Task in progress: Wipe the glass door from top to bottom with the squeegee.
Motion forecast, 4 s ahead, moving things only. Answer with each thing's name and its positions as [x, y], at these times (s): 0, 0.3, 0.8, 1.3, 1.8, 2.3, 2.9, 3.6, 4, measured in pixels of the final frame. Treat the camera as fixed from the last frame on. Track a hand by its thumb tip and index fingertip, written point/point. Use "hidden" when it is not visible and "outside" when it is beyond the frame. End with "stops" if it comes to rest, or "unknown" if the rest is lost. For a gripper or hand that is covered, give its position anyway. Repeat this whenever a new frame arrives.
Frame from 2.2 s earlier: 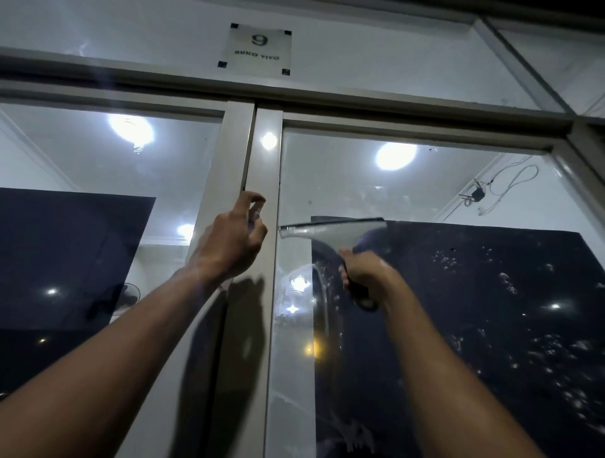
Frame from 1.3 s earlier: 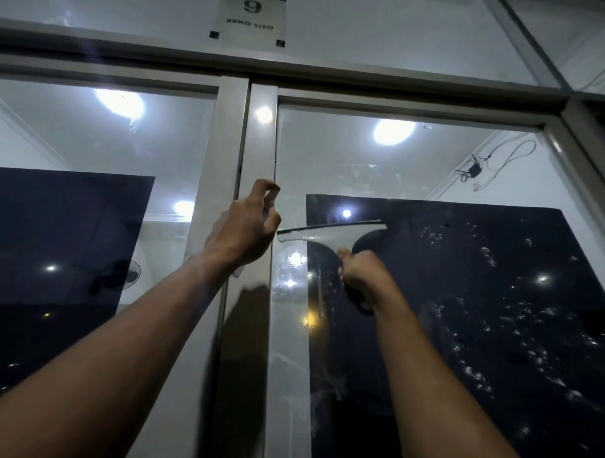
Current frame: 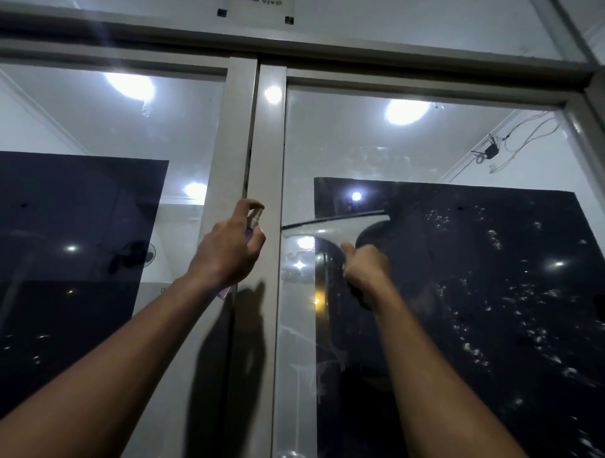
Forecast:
white squeegee: [342, 235] [347, 306] [350, 352] [353, 266] [350, 283] [352, 292] [350, 282] [357, 284] [363, 352]
small clear spray bottle: [250, 229] [256, 247] [272, 274] [275, 267] [275, 280] [277, 282] [265, 277] [282, 280] [279, 302]
left hand: [258, 224]/[259, 203] [266, 241]/[266, 219] [284, 266]/[284, 242] [286, 262]/[284, 237] [287, 275]/[284, 251] [289, 275]/[286, 250] [276, 273]/[276, 249] [296, 275]/[291, 251] [291, 296]/[291, 271]
right hand: [346, 247]/[348, 268] [352, 316]/[346, 352] [358, 370]/[352, 408] [355, 278]/[356, 304] [354, 295]/[354, 321] [354, 303]/[352, 333] [351, 291]/[347, 320] [358, 296]/[355, 324] [363, 362]/[361, 406]

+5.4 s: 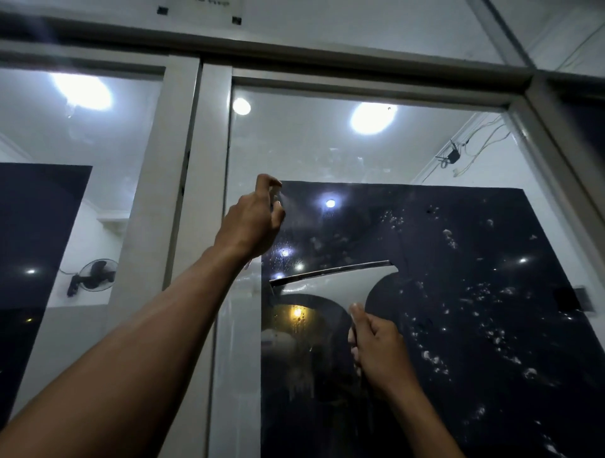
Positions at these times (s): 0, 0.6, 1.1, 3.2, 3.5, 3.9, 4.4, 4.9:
white squeegee: [344, 290] [326, 221] [319, 268] hidden [308, 243] [303, 234] [299, 331] [295, 346]
small clear spray bottle: [273, 201] [256, 204] [248, 217] [224, 229] [220, 240] [211, 237] [202, 267] [192, 296]
left hand: [280, 201]/[275, 182] [263, 200]/[261, 179] [257, 211]/[256, 187] [234, 224]/[233, 198] [229, 235]/[229, 201] [224, 227]/[227, 203] [217, 256]/[222, 229] [206, 287]/[213, 258]
right hand: [353, 303]/[352, 345] [324, 219]/[316, 253] [319, 275]/[313, 311] unknown

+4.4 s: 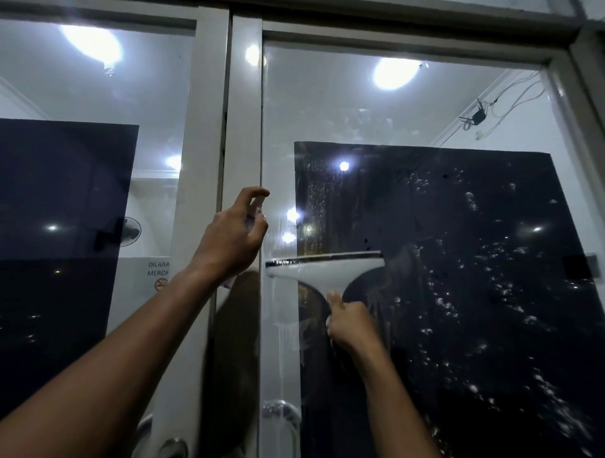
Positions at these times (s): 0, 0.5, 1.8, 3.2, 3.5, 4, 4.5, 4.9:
white squeegee: [330, 279] [327, 290] [333, 368] [354, 443] [340, 419] [347, 428] [354, 436] [465, 438]
small clear spray bottle: [251, 220] [244, 245] [243, 330] [234, 405] [235, 412] [285, 453] outside [340, 446]
left hand: [263, 211]/[266, 187] [255, 237]/[260, 213] [260, 315]/[262, 285] [253, 382]/[255, 347] [253, 390]/[255, 354] [301, 422]/[302, 380] [346, 441]/[344, 399] [352, 420]/[350, 380]
right hand: [331, 288]/[328, 317] [331, 302]/[326, 335] [338, 378]/[330, 421] outside [357, 438]/outside [364, 452]/outside [376, 447]/[390, 454] [484, 450]/outside

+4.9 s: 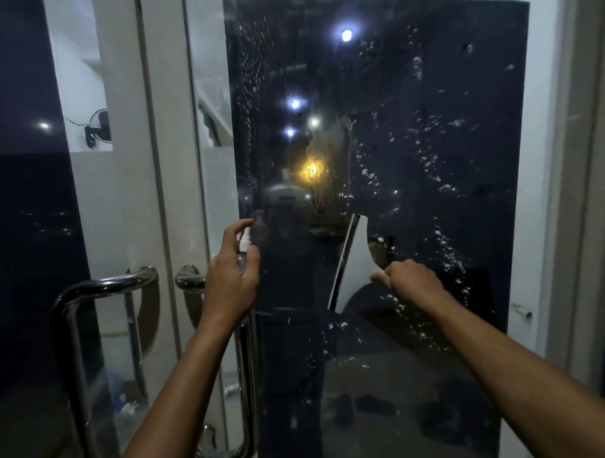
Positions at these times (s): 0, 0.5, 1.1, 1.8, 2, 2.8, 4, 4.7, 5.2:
white squeegee: [358, 267] [337, 242] [323, 156] [347, 154] [359, 157] [344, 128] [338, 140] [330, 174] [325, 158]
small clear spray bottle: [242, 259] [252, 200] [235, 103] [275, 86] [291, 93] [281, 118] [272, 138] [277, 156] [272, 165]
left hand: [253, 245]/[253, 221] [261, 186]/[263, 163] [242, 95]/[241, 68] [284, 85]/[284, 58] [300, 93]/[299, 70] [294, 114]/[294, 87] [283, 136]/[285, 110] [287, 154]/[287, 129] [285, 160]/[286, 135]
right hand: [370, 274]/[391, 290] [350, 242]/[374, 267] [332, 160]/[340, 192] [358, 159]/[365, 192] [369, 163]/[378, 195] [348, 134]/[341, 163] [341, 157]/[336, 180] [332, 186]/[327, 210] [327, 165]/[321, 185]

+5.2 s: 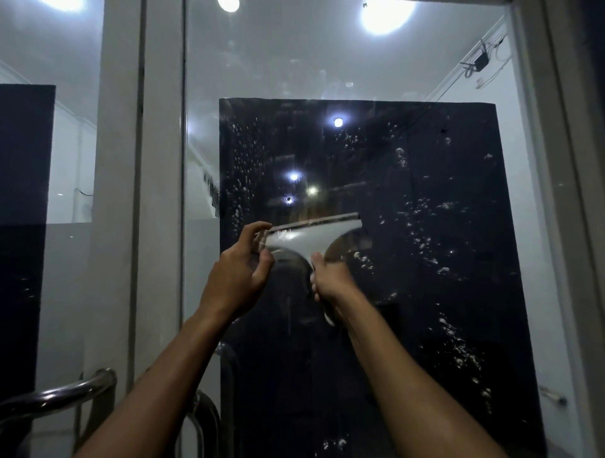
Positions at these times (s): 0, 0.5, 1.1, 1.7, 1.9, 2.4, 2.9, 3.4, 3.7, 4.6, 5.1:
white squeegee: [313, 243] [293, 233] [278, 243] [333, 250] [346, 252] [342, 280] [342, 262] [336, 285] [332, 326] [326, 249] [314, 259]
small clear spray bottle: [255, 253] [232, 239] [215, 244] [246, 253] [253, 259] [269, 276] [274, 298] [273, 307] [271, 317] [270, 297] [268, 299]
left hand: [269, 248]/[271, 223] [245, 233]/[245, 209] [225, 237]/[225, 214] [257, 247]/[256, 224] [264, 253]/[263, 229] [280, 270]/[280, 247] [285, 288]/[284, 264] [285, 294]/[286, 269] [283, 306]/[284, 281] [281, 287]/[281, 263] [279, 288]/[280, 263]
right hand: [315, 249]/[310, 271] [307, 241]/[321, 275] [283, 243]/[304, 252] [338, 252]/[352, 265] [357, 257]/[374, 283] [345, 290]/[342, 322] [345, 272]/[340, 300] [338, 296]/[333, 328] [334, 328]/[332, 365] [328, 256]/[322, 284] [315, 269]/[309, 297]

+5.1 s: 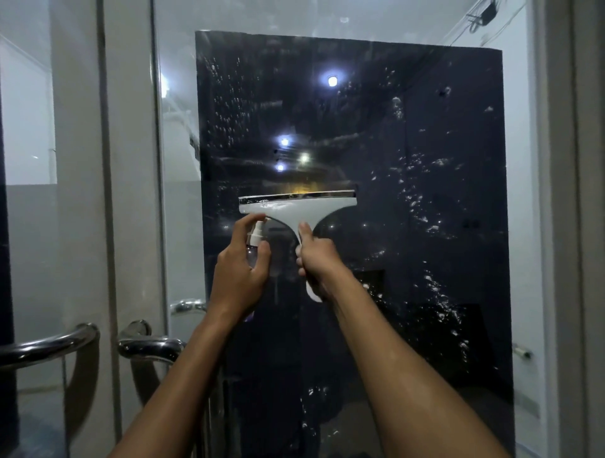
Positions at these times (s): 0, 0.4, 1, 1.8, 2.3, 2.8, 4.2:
white squeegee: [302, 214] [302, 281] [313, 276] [311, 301] [296, 279] [292, 267] [255, 333]
small clear spray bottle: [252, 253] [243, 272] [244, 288] [237, 306] [233, 313] [225, 306] [166, 321]
left hand: [264, 241]/[265, 216] [258, 257]/[257, 233] [258, 275]/[256, 249] [253, 292]/[251, 265] [247, 298]/[246, 271] [241, 293]/[239, 267] [184, 300]/[182, 272]
right hand: [302, 224]/[296, 252] [302, 295]/[295, 325] [315, 283]/[312, 319] [314, 314]/[308, 354] [296, 293]/[290, 327] [292, 279]/[285, 313] [264, 348]/[282, 372]

